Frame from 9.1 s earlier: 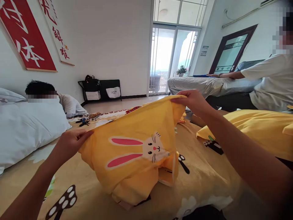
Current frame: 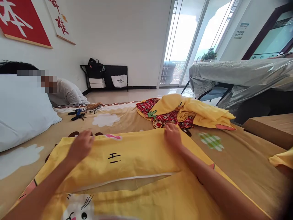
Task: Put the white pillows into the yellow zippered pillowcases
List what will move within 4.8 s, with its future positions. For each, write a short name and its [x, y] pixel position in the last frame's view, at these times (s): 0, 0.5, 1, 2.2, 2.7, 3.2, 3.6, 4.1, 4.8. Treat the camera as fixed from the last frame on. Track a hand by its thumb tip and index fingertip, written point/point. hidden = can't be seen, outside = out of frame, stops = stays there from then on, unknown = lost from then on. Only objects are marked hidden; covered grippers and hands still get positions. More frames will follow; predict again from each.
yellow rabbit-print pillowcase: [126, 180] [128, 183] [128, 183] [130, 191] [130, 210] stops
left hand: [96, 138]/[95, 132] [76, 152]/[76, 143] [122, 159]/[122, 147] unknown
right hand: [163, 132]/[160, 130] [172, 137]/[171, 131] [141, 160]/[140, 148] outside/[260, 216] outside/[140, 204] outside outside/[141, 189] [234, 218]/[223, 191] unknown

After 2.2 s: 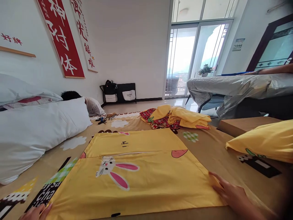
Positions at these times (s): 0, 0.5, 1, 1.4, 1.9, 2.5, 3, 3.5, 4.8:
yellow rabbit-print pillowcase: [135, 170] [134, 171] [134, 171] [134, 171] [134, 171] [134, 171] [134, 171] [134, 171] [135, 161]
right hand: [216, 184]/[209, 175] [135, 172]/[138, 160] [186, 190]/[186, 187] [139, 165]/[139, 155] [184, 166]/[184, 158] [107, 201]/[107, 198] [185, 189]/[186, 174] [172, 165]/[174, 155] [132, 161]/[130, 159]

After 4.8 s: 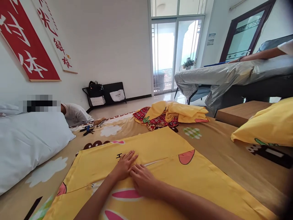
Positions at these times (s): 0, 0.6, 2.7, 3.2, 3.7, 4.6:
yellow rabbit-print pillowcase: [137, 177] [143, 173] [140, 182] stops
white pillow with navy label: [31, 144] [31, 144] outside outside outside outside
left hand: [134, 167]/[138, 156] [134, 153]/[133, 145] outside outside outside outside
right hand: [134, 181]/[131, 178] [135, 202]/[138, 202] [130, 192]/[127, 190] [131, 193]/[127, 190] [131, 193]/[127, 191] [131, 192]/[128, 193]

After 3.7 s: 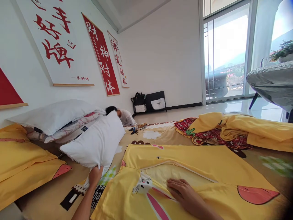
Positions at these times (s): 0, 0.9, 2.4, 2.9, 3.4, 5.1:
white pillow with navy label: [97, 142] [98, 143] [89, 138] [76, 151] [145, 162] outside
left hand: [101, 166]/[100, 170] [102, 168]/[101, 174] [88, 153]/[89, 153] [113, 150]/[114, 157] outside [161, 166]/[161, 151]

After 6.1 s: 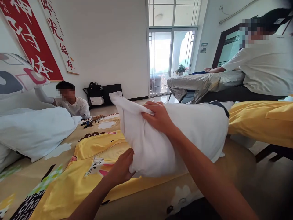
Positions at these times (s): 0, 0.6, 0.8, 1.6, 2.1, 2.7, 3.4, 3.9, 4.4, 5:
yellow rabbit-print pillowcase: [101, 168] [101, 168] [101, 168] [101, 168] [101, 168] [109, 164] [101, 167] [96, 169] [91, 165] [86, 161]
white pillow with navy label: [174, 136] [171, 141] [170, 140] [180, 144] [177, 139] [161, 130] [156, 138] [148, 136] [147, 137] [143, 137]
left hand: [136, 169]/[142, 157] [123, 181]/[121, 158] [117, 183]/[121, 170] [141, 160]/[151, 160] [136, 151]/[137, 147] [119, 159]/[120, 159] [105, 154]/[110, 151] [104, 148]/[108, 144] [106, 158]/[105, 162] [93, 148]/[90, 154]
right hand: [144, 113]/[135, 111] [141, 136]/[139, 142] [139, 134]/[135, 139] [150, 147]/[149, 151] [148, 150]/[142, 136] [125, 118]/[124, 119] [116, 147]/[117, 146] [108, 152]/[107, 151] [111, 141]/[111, 140] [98, 153]/[100, 152]

